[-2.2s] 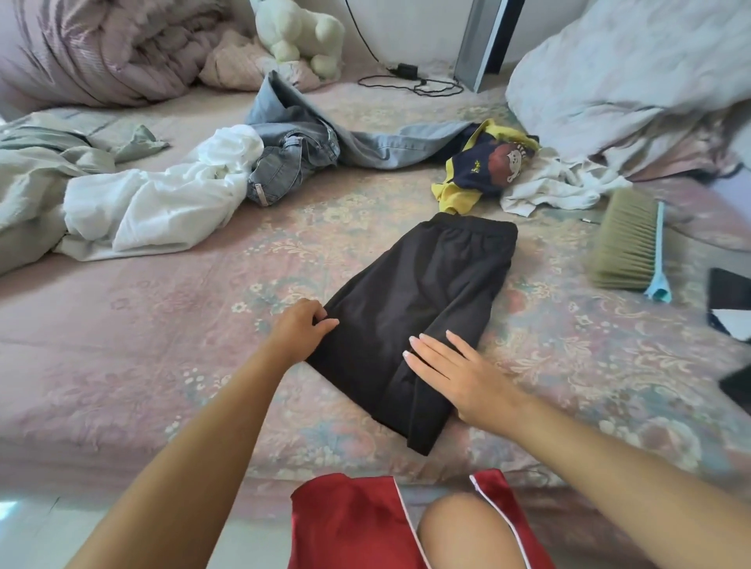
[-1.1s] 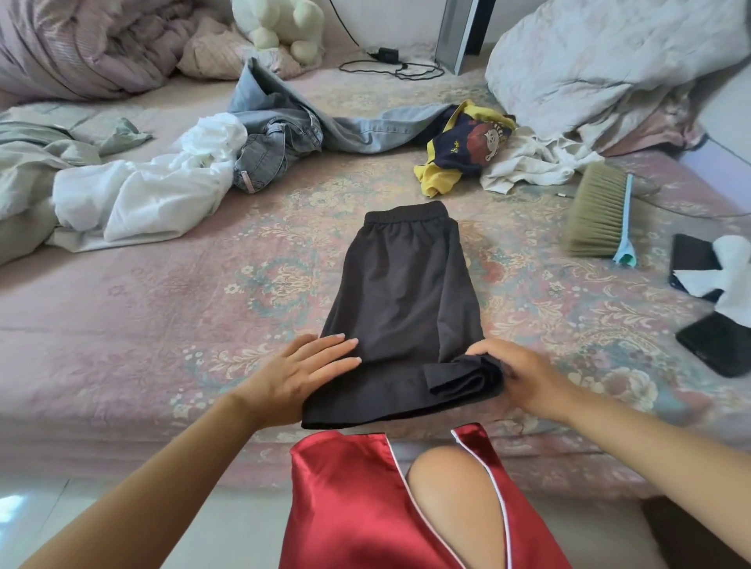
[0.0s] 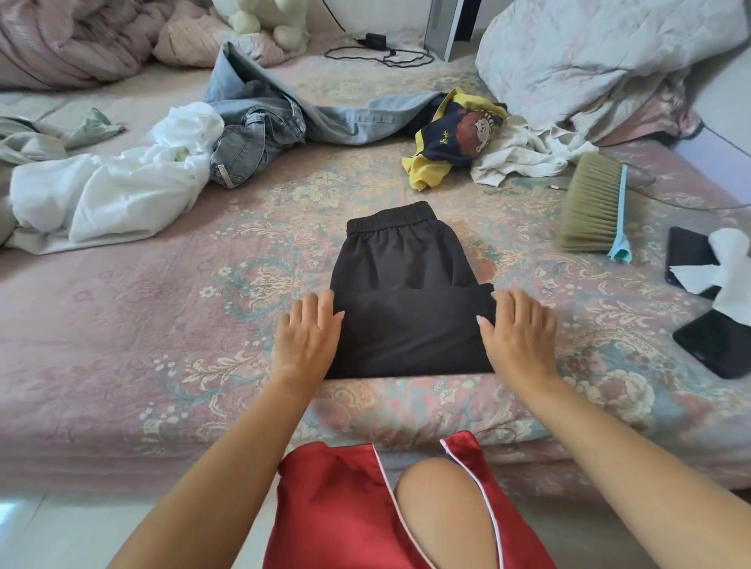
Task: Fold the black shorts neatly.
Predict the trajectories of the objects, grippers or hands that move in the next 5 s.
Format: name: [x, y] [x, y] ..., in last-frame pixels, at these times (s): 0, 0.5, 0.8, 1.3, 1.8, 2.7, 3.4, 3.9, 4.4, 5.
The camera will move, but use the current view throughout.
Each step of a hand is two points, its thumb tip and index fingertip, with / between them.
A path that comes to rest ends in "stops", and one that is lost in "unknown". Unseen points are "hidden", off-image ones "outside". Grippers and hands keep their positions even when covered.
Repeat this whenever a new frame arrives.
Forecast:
black shorts: [405, 299] [405, 294] [411, 258] [410, 302] [413, 312] [415, 320] [412, 311] [396, 293] [485, 312] [526, 327]
left hand: [340, 314]/[324, 301] [330, 360]/[362, 339] [336, 258]/[330, 238] [335, 284]/[334, 317] [330, 254]/[331, 286] [409, 308]/[403, 290] [432, 367]/[409, 283] [354, 359]/[405, 291] [555, 329]/[550, 288] [557, 330]/[550, 294]
right hand: [484, 315]/[500, 303] [501, 339]/[460, 316] [495, 242]/[489, 248] [494, 279]/[494, 293] [486, 245]/[491, 273] [423, 308]/[427, 266] [422, 363]/[427, 281] [452, 305]/[427, 272] [599, 294]/[543, 268] [558, 307]/[562, 274]

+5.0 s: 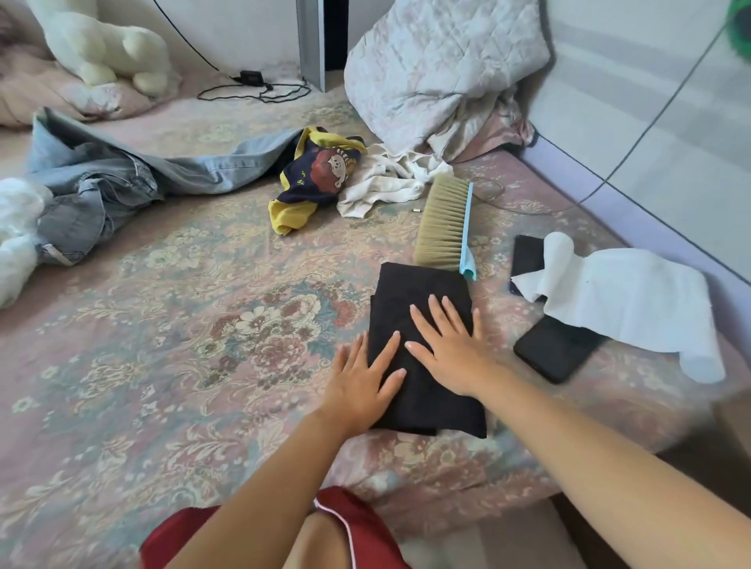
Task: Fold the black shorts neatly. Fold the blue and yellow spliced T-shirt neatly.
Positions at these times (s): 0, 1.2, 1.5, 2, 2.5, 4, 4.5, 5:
black shorts: [422, 346] [475, 317] stops
blue and yellow T-shirt: [315, 174] [315, 174] [315, 174] [304, 191] [258, 292] [203, 166] [182, 98] [74, 53]
left hand: [404, 369]/[398, 330] [236, 274]/[246, 279] [247, 283]/[246, 273] [232, 287]/[237, 282] [227, 374]/[222, 334] outside [7, 162]/outside unknown
right hand: [409, 341]/[413, 305] [299, 244]/[298, 215] [279, 232]/[280, 217] [300, 253]/[298, 253] [302, 380]/[302, 372] outside unknown

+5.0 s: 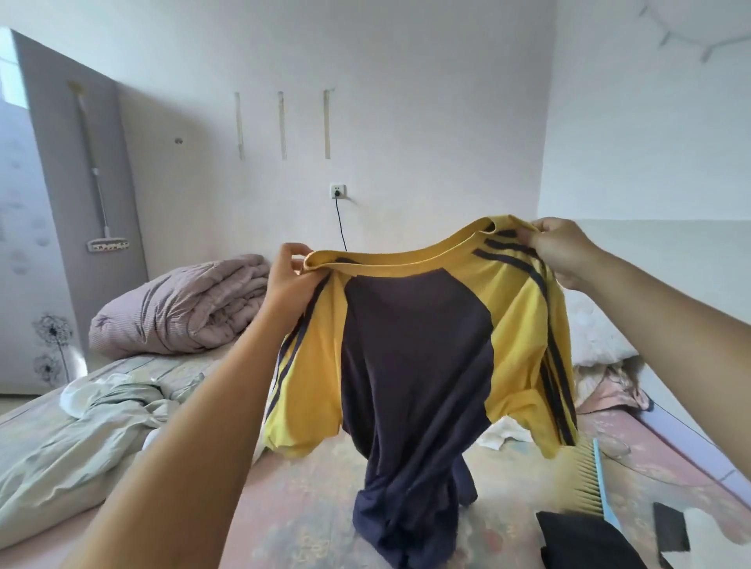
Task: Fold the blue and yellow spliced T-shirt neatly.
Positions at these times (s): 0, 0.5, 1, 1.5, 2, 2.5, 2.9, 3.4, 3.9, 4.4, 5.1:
blue and yellow T-shirt: [417, 370] [395, 320] [397, 313] [400, 314] [377, 318] [379, 287] [386, 319] [403, 281] [397, 279] [397, 289] [387, 363]
left hand: [330, 267]/[316, 259] [318, 165]/[293, 161] [289, 111]/[285, 129] [296, 108]/[280, 121] [259, 87]/[255, 108] [231, 74]/[193, 67] [216, 113]/[203, 121] [215, 92]/[219, 99] [252, 93]/[240, 95] [230, 65]/[214, 70] [281, 203]/[272, 207]
right hand: [511, 227]/[511, 236] [536, 173]/[533, 197] [537, 139]/[537, 145] [507, 174]/[513, 182] [492, 187]/[490, 201] [517, 109]/[523, 117] [518, 161]/[535, 163] [534, 115]/[547, 118] [537, 115]/[544, 119] [550, 71]/[555, 78] [472, 217]/[476, 224]

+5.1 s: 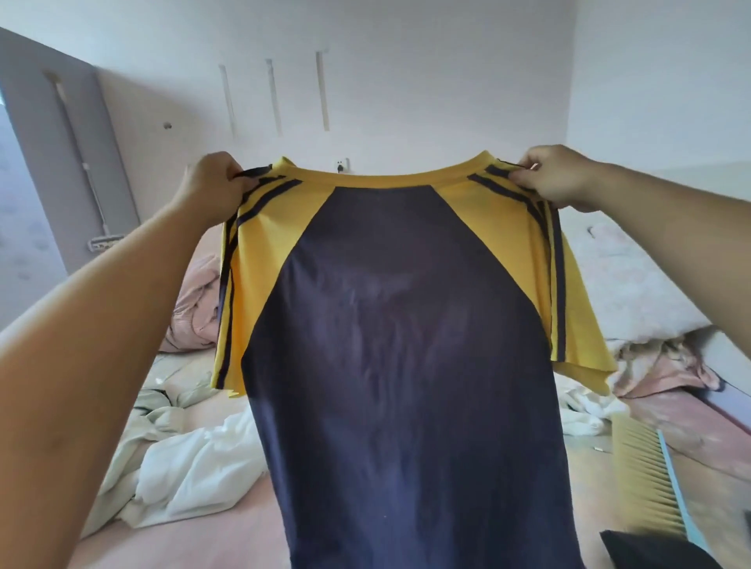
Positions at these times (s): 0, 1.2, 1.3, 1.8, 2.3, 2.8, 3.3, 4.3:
blue and yellow T-shirt: [405, 364] [414, 541] outside outside outside outside outside outside
left hand: [252, 175]/[243, 182] outside outside outside outside outside outside outside
right hand: [506, 172]/[512, 181] outside outside outside outside outside outside outside

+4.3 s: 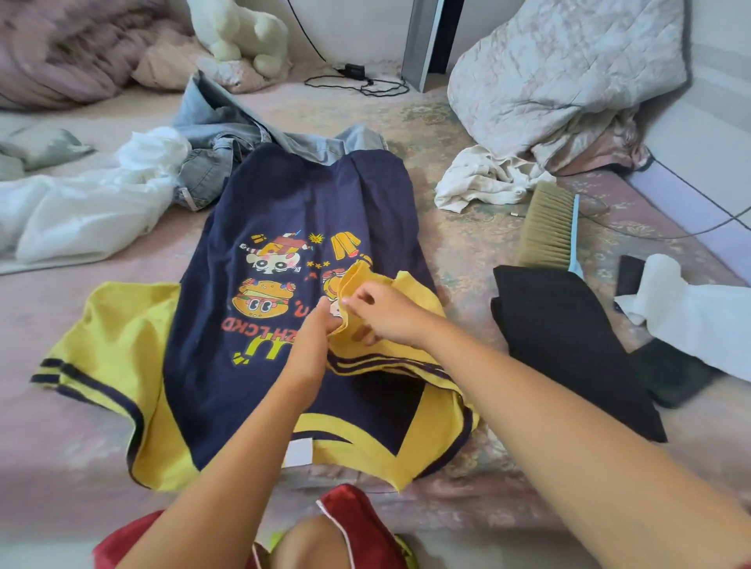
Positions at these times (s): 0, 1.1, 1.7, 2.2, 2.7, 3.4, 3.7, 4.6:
blue and yellow T-shirt: [299, 299] [304, 299] [310, 298] [314, 308] [316, 306] [344, 300] [351, 298] [360, 300]
left hand: [340, 296]/[346, 310] [293, 346]/[302, 319] [336, 301]/[329, 276] [331, 281]/[329, 285] [371, 349]/[376, 315] [103, 353]/[54, 368] [75, 343]/[100, 364] [232, 418]/[217, 348]
right hand: [346, 295]/[357, 306] [465, 411]/[450, 377] [387, 346]/[404, 312] [432, 292]/[442, 302] [388, 363]/[401, 338] [227, 402]/[232, 356] [197, 418]/[223, 363] [297, 297]/[312, 315]

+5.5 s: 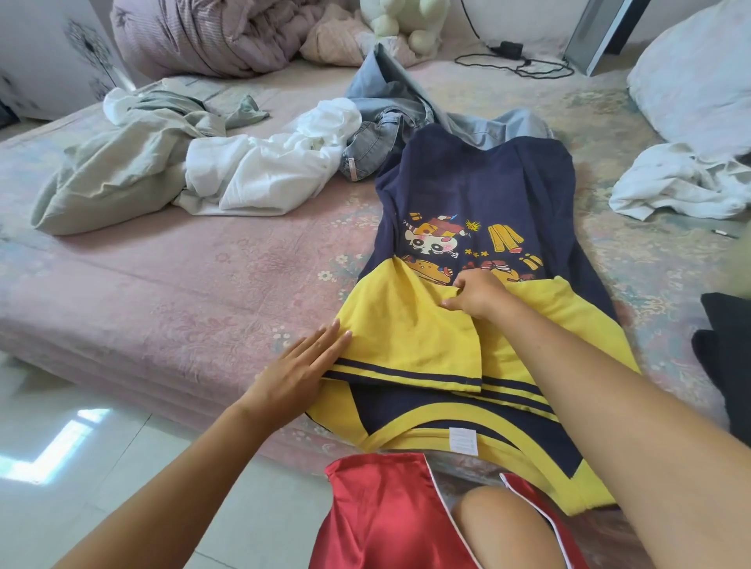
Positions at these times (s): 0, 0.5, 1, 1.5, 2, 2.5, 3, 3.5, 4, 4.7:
blue and yellow T-shirt: [475, 303] [476, 298] [478, 319] [478, 319] [498, 303] [498, 338] [498, 319] [485, 274] [482, 259] [452, 302]
left hand: [309, 364]/[347, 329] [321, 382]/[352, 340] [430, 260]/[413, 236] [410, 191]/[395, 194] [415, 149]/[417, 153] [471, 243]/[476, 199] [433, 218]/[427, 185] [416, 146]/[407, 131] [405, 86]/[385, 85] [406, 56]/[406, 54]
right hand: [438, 300]/[453, 292] [476, 291]/[484, 268] [453, 277]/[462, 253] [440, 199]/[444, 182] [458, 134]/[453, 133] [467, 171]/[484, 163] [464, 105]/[461, 108] [387, 38]/[397, 38] [399, 34]/[400, 18] [535, 128]/[530, 131]

